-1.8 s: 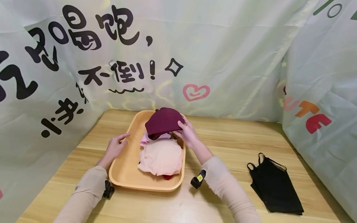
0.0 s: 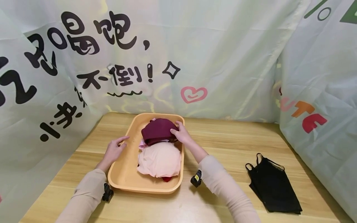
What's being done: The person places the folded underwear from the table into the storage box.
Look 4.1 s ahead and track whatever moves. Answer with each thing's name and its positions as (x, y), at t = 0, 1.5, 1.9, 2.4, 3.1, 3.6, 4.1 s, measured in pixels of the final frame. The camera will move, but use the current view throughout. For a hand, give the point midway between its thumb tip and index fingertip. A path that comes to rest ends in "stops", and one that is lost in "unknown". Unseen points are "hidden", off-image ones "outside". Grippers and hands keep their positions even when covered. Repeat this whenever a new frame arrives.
right hand: (175, 125) (193, 138) (203, 138) (218, 141) (242, 146) (267, 153) (281, 164)

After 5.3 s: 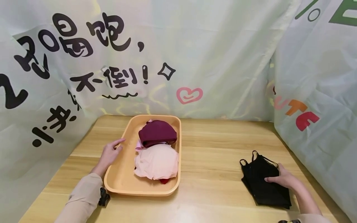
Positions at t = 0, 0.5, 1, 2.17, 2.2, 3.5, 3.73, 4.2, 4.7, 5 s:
folded black camisole bra: (264, 181) (258, 178) (251, 173) (231, 157) (230, 156) (186, 149) (183, 149) (175, 151) (168, 153) (161, 156)
right hand: (277, 171) (272, 167) (259, 158) (241, 145) (240, 145) (198, 136) (194, 137) (186, 140) (179, 143) (171, 146)

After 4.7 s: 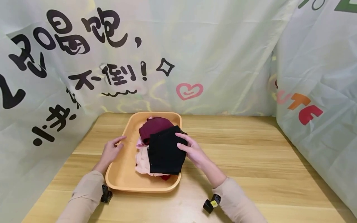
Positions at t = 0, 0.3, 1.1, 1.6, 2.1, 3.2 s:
folded black camisole bra: (167, 151) (160, 154) (159, 156) (158, 158) (157, 159) hidden
right hand: (179, 140) (171, 143) (169, 147) (171, 149) (170, 151) unknown

